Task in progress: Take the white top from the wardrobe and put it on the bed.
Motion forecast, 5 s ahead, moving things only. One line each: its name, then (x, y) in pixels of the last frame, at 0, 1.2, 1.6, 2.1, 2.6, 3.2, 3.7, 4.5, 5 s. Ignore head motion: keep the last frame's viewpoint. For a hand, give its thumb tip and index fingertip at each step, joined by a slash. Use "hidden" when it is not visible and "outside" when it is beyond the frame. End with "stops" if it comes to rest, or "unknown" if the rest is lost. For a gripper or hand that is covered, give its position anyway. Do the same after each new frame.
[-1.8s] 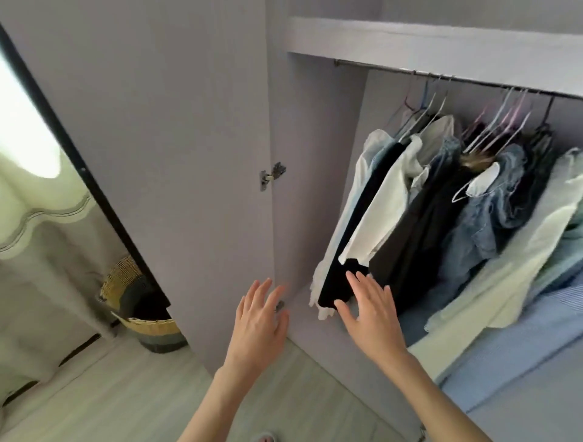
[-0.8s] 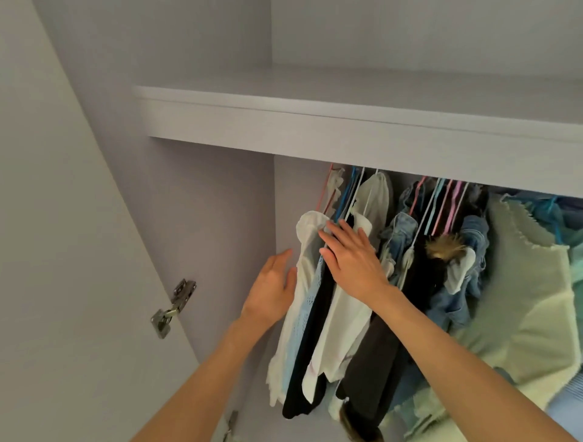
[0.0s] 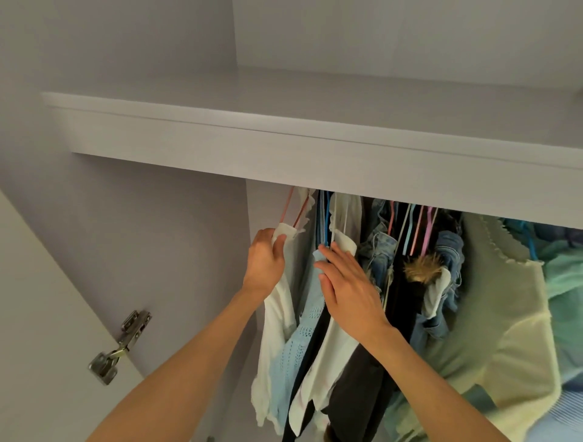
white drawstring top on pink hanger: (278, 319) outside outside outside hidden hidden hidden hidden hidden
left hand: (281, 234)/(277, 235) outside outside unknown
right hand: (322, 271)/(317, 266) (225, 384)/(224, 420) outside outside unknown

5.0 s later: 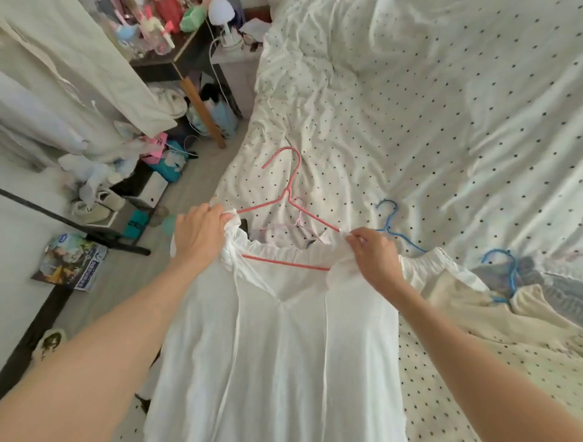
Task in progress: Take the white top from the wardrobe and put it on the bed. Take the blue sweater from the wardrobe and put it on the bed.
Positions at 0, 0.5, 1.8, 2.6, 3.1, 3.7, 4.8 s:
white drawstring top on pink hanger: (282, 351) (289, 368) (285, 408) stops
left hand: (226, 209)/(217, 212) (259, 246)/(263, 236) outside unknown
right hand: (351, 233)/(349, 237) (347, 255)/(351, 250) unknown

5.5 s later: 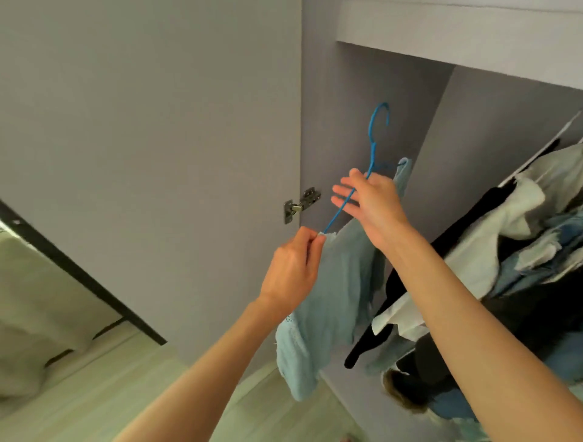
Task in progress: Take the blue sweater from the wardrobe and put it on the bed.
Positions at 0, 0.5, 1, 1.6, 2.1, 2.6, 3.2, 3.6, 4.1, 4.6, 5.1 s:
light blue knit sweater on blue hanger: (332, 296) (295, 365) (347, 386) outside outside hidden hidden hidden hidden hidden hidden
left hand: (319, 236)/(317, 247) (232, 299)/(235, 302) (228, 378)/(223, 350) outside unknown
right hand: (350, 171)/(347, 177) (296, 253)/(294, 269) (294, 313)/(303, 339) outside unknown

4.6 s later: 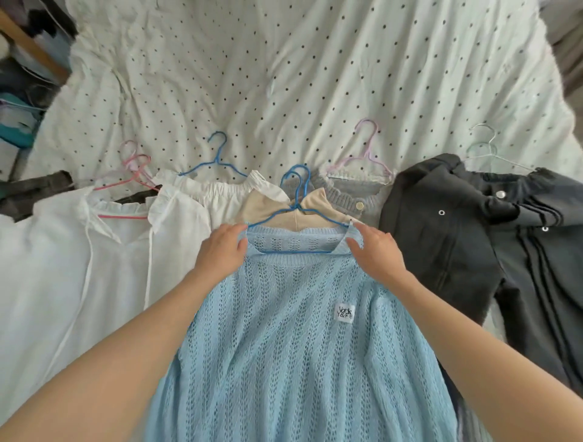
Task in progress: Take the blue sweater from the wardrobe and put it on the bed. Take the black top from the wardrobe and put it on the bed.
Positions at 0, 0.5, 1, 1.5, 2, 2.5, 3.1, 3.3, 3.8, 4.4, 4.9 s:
light blue knit sweater on blue hanger: (296, 346) (209, 284) stops
left hand: (243, 238)/(243, 223) (293, 389)/(296, 347) outside unknown
right hand: (349, 235)/(357, 221) (366, 408)/(384, 368) outside unknown

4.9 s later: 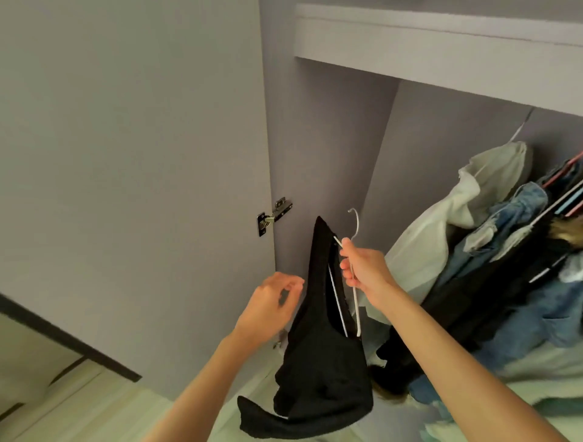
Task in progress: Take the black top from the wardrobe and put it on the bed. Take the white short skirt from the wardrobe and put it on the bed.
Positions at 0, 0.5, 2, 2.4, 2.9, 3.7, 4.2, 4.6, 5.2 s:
black long-sleeved top on white hanger: (323, 351) (339, 392) hidden hidden hidden outside outside stops
left hand: (300, 283)/(306, 278) (242, 354)/(237, 329) unknown
right hand: (342, 240)/(335, 252) (308, 316)/(306, 340) unknown

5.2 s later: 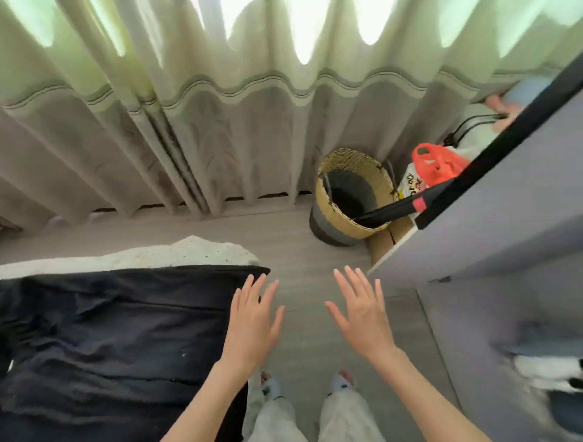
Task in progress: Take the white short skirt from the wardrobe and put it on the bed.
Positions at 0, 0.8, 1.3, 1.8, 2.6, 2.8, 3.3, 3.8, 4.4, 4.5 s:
short white garment on white hanger: (547, 369) (547, 369) (547, 369) outside outside outside outside outside (401, 314) (376, 316)
left hand: (281, 307)/(274, 287) outside outside outside outside outside outside outside (445, 324)/(418, 344) (417, 346)/(392, 360)
right hand: (327, 302)/(335, 277) outside outside outside outside outside outside outside (515, 276)/(500, 293) (467, 276)/(470, 304)

